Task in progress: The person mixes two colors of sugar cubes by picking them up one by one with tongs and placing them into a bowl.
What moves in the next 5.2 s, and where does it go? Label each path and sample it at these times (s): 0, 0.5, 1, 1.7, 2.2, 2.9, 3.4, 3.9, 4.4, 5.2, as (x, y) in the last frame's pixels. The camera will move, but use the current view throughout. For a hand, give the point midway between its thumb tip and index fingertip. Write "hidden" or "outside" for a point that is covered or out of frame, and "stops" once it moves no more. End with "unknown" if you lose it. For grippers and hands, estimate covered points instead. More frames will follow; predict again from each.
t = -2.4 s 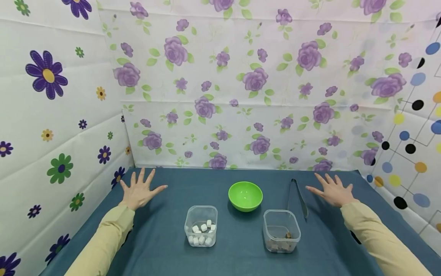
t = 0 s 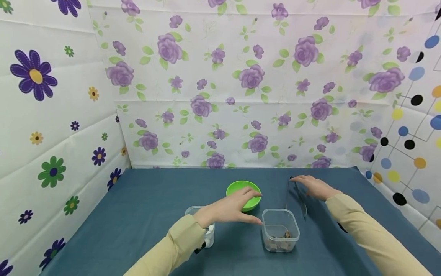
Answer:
metal tongs: (297, 196) (297, 196) (296, 197) (291, 199) (293, 189) (298, 182) (296, 179) (294, 179) (295, 190) (296, 211)
left hand: (258, 206) (269, 219) stops
right hand: (294, 186) (289, 188) (288, 188) (293, 196) (297, 192) (301, 185) (300, 183) (298, 183) (302, 194) (307, 212)

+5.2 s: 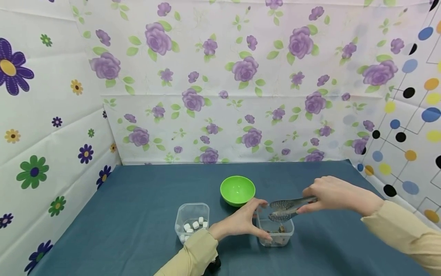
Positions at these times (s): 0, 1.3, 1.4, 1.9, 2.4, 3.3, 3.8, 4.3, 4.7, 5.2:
metal tongs: (291, 207) (281, 216) (280, 215) (279, 213) (279, 214) (280, 214) (280, 216) (280, 212) (280, 211) (283, 209)
right hand: (301, 208) (287, 215) (286, 214) (285, 213) (285, 213) (286, 213) (286, 215) (288, 211) (289, 209) (295, 208)

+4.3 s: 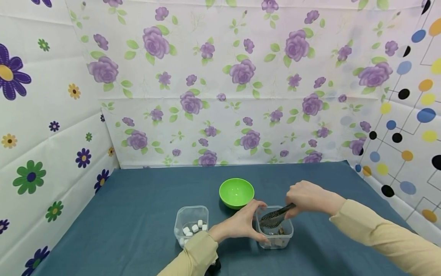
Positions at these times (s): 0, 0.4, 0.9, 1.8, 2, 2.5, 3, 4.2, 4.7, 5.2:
metal tongs: (279, 214) (279, 213) (282, 211) (285, 185) (282, 182) (266, 182) (261, 186) (288, 200) (282, 214) (277, 219)
brown sugar cube: hidden (264, 221) (264, 219) (264, 188) (262, 186) (248, 187) (241, 201) stops
right hand: (287, 213) (288, 211) (294, 209) (297, 186) (293, 183) (274, 182) (268, 186) (295, 200) (290, 211) (283, 217)

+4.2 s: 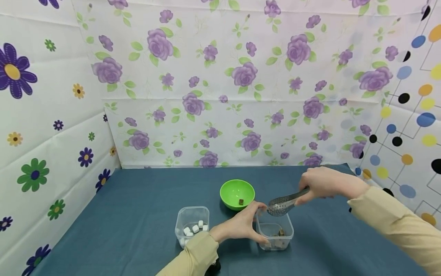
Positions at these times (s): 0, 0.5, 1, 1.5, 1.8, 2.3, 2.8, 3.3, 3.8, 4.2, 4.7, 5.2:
metal tongs: (289, 202) (283, 215) (278, 220) (278, 217) (277, 218) (278, 217) (278, 218) (281, 214) (287, 211) (292, 208) (295, 193) (288, 183)
brown sugar cube: hidden hidden hidden hidden hidden hidden hidden hidden (271, 218) (273, 215) (274, 197) (268, 186)
right hand: (296, 202) (291, 212) (284, 219) (284, 214) (283, 216) (283, 216) (284, 215) (290, 212) (298, 211) (304, 206) (305, 195) (296, 187)

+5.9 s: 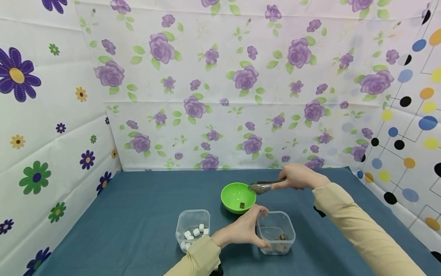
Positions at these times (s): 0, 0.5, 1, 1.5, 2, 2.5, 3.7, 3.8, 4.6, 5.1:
metal tongs: (269, 185) (262, 188) (274, 188) (285, 191) (287, 208) (283, 216) (279, 226) stops
brown sugar cube: (252, 188) (238, 207) stops
right hand: (275, 188) (270, 191) (283, 190) (292, 195) (296, 208) (293, 214) (287, 225) stops

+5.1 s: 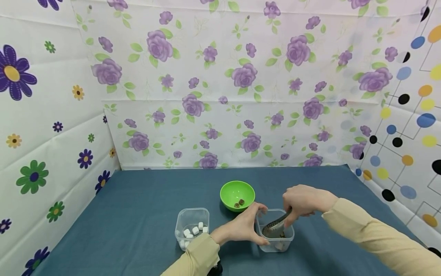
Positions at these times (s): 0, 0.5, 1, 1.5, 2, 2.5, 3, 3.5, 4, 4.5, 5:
metal tongs: (278, 223) (284, 219) (291, 212) (294, 201) (291, 193) (274, 186) (262, 187) (267, 184) (281, 186) (286, 201) (282, 216)
brown sugar cube: hidden (268, 229) (272, 220) (273, 207) (272, 197) (257, 190) (247, 193) (240, 205) stops
right hand: (287, 221) (294, 218) (303, 213) (305, 204) (300, 196) (283, 189) (270, 189) (275, 187) (291, 190) (297, 202) (291, 216)

